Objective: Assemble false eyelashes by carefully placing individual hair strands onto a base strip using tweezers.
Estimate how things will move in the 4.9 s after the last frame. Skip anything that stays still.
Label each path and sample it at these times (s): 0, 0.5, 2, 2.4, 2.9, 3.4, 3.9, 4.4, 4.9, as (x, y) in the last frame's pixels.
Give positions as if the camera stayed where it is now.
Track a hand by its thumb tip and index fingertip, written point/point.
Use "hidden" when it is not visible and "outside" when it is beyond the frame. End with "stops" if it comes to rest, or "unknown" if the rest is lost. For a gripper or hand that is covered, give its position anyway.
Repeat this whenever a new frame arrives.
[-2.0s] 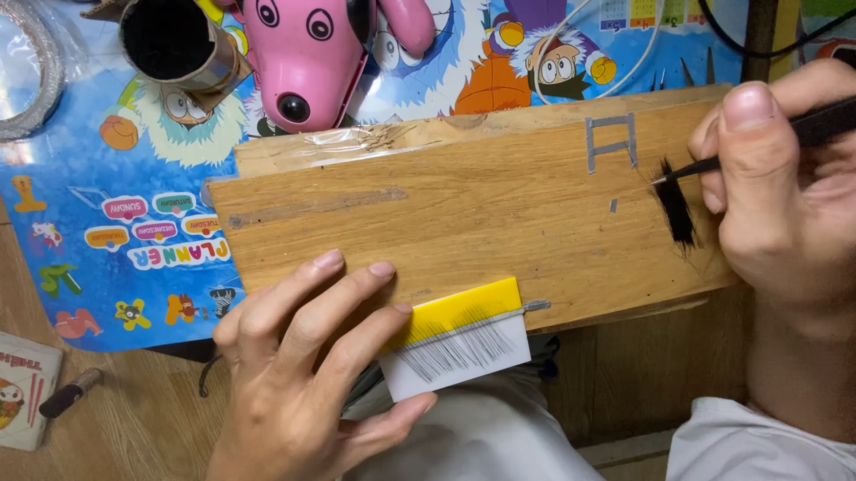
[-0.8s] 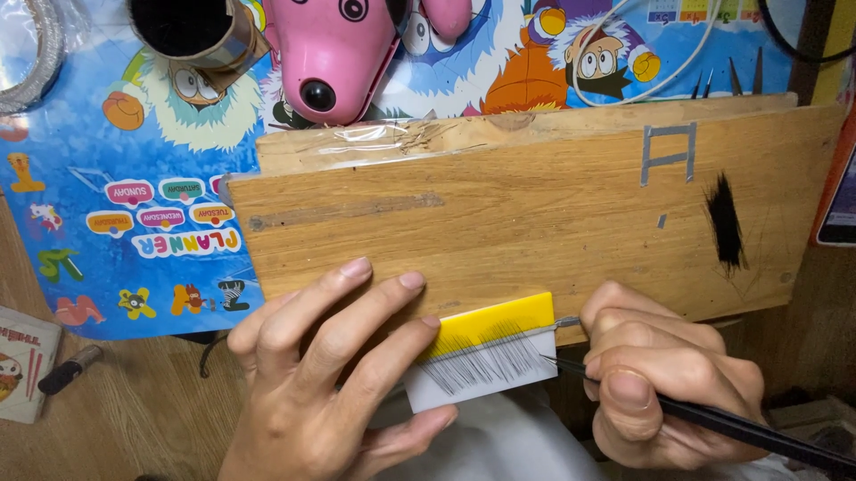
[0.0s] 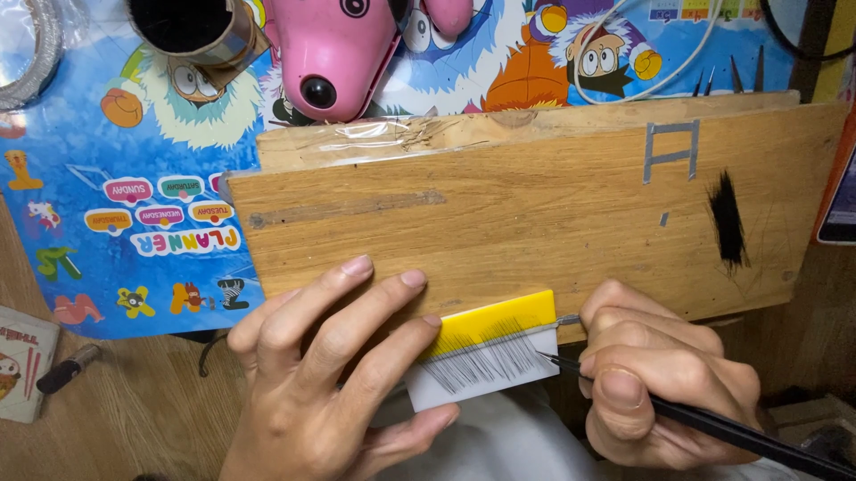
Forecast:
black tweezers: (705, 421) (705, 425) (706, 429) (718, 409) (701, 436) (687, 457) (770, 446) (616, 443) (607, 437)
right hand: (611, 377)/(598, 369) (611, 374)/(599, 372) (605, 373)/(601, 370) (638, 372)/(616, 368) outside/(698, 473) (650, 474)/(578, 431) (730, 455)/(704, 404) (585, 404)/(562, 388) (551, 384)/(541, 387)

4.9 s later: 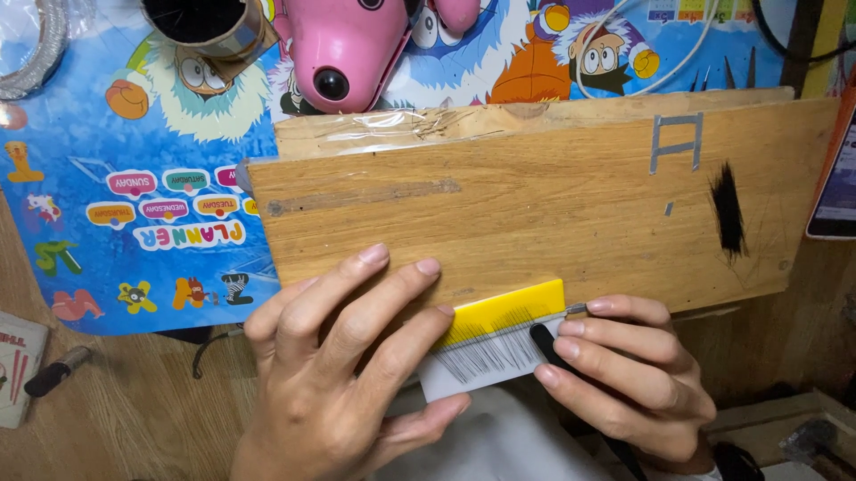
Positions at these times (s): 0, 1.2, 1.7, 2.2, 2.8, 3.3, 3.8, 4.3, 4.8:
black tweezers: (607, 421) (606, 421) (606, 424) (609, 425) (600, 422) (595, 417) (600, 417) (774, 416) outside
left hand: (468, 401)/(447, 311) (472, 400)/(449, 309) (471, 404)/(447, 312) (470, 403)/(445, 309) (470, 401)/(447, 312) (473, 398)/(446, 308) (470, 397)/(444, 308) (471, 394)/(443, 309) (482, 388)/(448, 306)
right hand: (552, 372)/(543, 375) (557, 375)/(540, 369) (556, 379)/(542, 372) (560, 378)/(548, 374) (548, 373)/(536, 374) (550, 374)/(536, 368) (551, 369)/(538, 364) (730, 428)/outside outside/(830, 400)

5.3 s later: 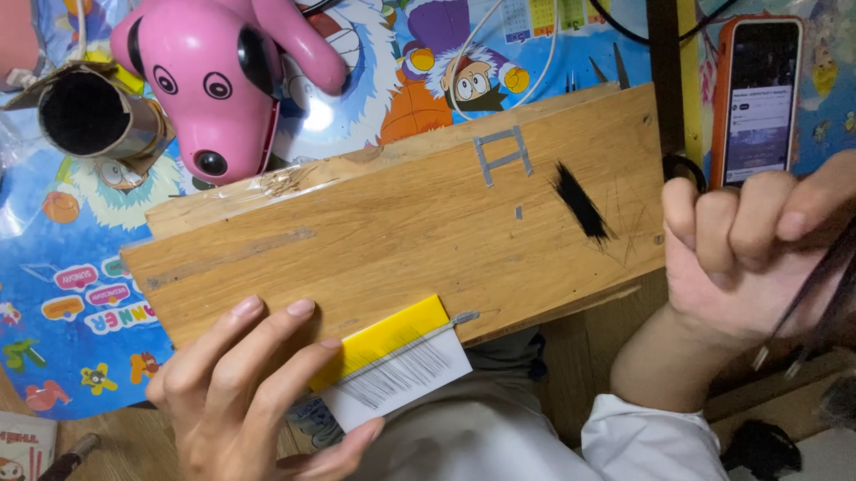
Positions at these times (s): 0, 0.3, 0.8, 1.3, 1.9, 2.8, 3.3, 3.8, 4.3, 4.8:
black tweezers: (819, 294) (796, 242) (784, 273) (773, 312) (761, 310) (730, 353) (686, 381) (728, 132) (709, 118) (713, 115)
right hand: (842, 239)/(790, 240) outside/(819, 194) (730, 300)/(760, 266) (747, 270)/(744, 268) (727, 257)/(730, 265) (737, 372)/(724, 337) (658, 395)/(663, 361) (693, 101)/(693, 116) (655, 86)/(656, 103) (685, 76)/(682, 104)

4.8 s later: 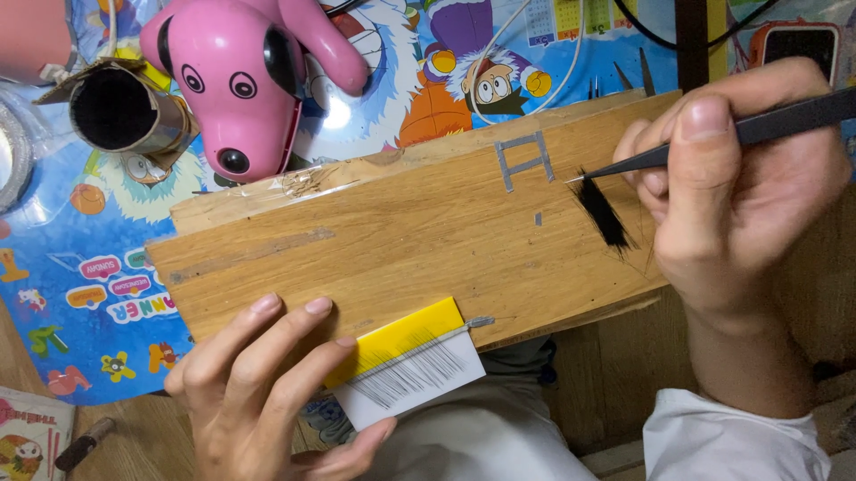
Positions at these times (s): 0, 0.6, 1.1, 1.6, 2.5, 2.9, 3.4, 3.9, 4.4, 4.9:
black tweezers: (729, 135) (722, 132) (724, 134) (721, 132) (574, 387) (562, 386) (559, 384) (557, 382) (559, 381) (551, 384)
left hand: (393, 410)/(346, 342) (392, 410)/(345, 341) (392, 414)/(345, 342) (390, 414)/(346, 339) (369, 425)/(340, 349) stops
right hand: (702, 97)/(699, 124) (674, 99)/(671, 119) (687, 98)/(686, 123) (686, 96)/(685, 117) (530, 385)/(536, 368) (516, 385)/(532, 374) (521, 383)/(529, 359) (516, 380)/(528, 360) (515, 380)/(532, 367) (506, 379)/(519, 359)

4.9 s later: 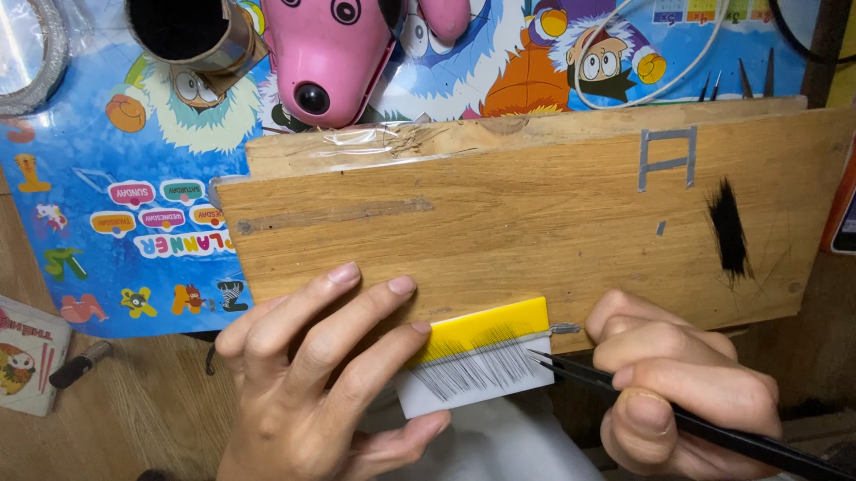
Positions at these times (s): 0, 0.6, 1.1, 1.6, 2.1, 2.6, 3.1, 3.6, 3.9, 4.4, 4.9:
black tweezers: (693, 421) (701, 422) (706, 410) (696, 403) stops
right hand: (642, 406)/(637, 380) (646, 402)/(635, 380) (666, 403)/(663, 371) (638, 394)/(629, 364) (638, 392)/(633, 362) (643, 388)/(647, 360) (644, 390)/(658, 362) (637, 387)/(640, 365) (638, 390)/(646, 360) (641, 386)/(648, 360) (637, 382)/(643, 361)

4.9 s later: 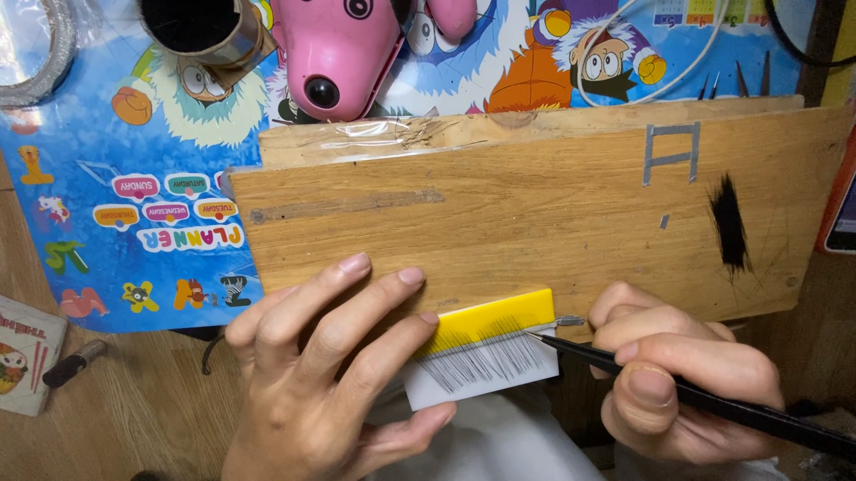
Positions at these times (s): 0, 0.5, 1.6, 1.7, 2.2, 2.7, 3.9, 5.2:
black tweezers: (695, 395) (698, 398) (699, 395) (698, 394) (713, 390) outside outside (789, 352)
left hand: (455, 407)/(430, 316) (457, 405)/(432, 314) (455, 404)/(430, 316) (453, 405)/(432, 315) (458, 402)/(433, 312) (458, 398)/(420, 312) stops
right hand: (637, 376)/(643, 356) (642, 379)/(651, 357) (642, 379)/(651, 357) (639, 376)/(638, 366) (666, 381)/(676, 358) outside (803, 261)/(782, 239) (692, 320)/(692, 287)

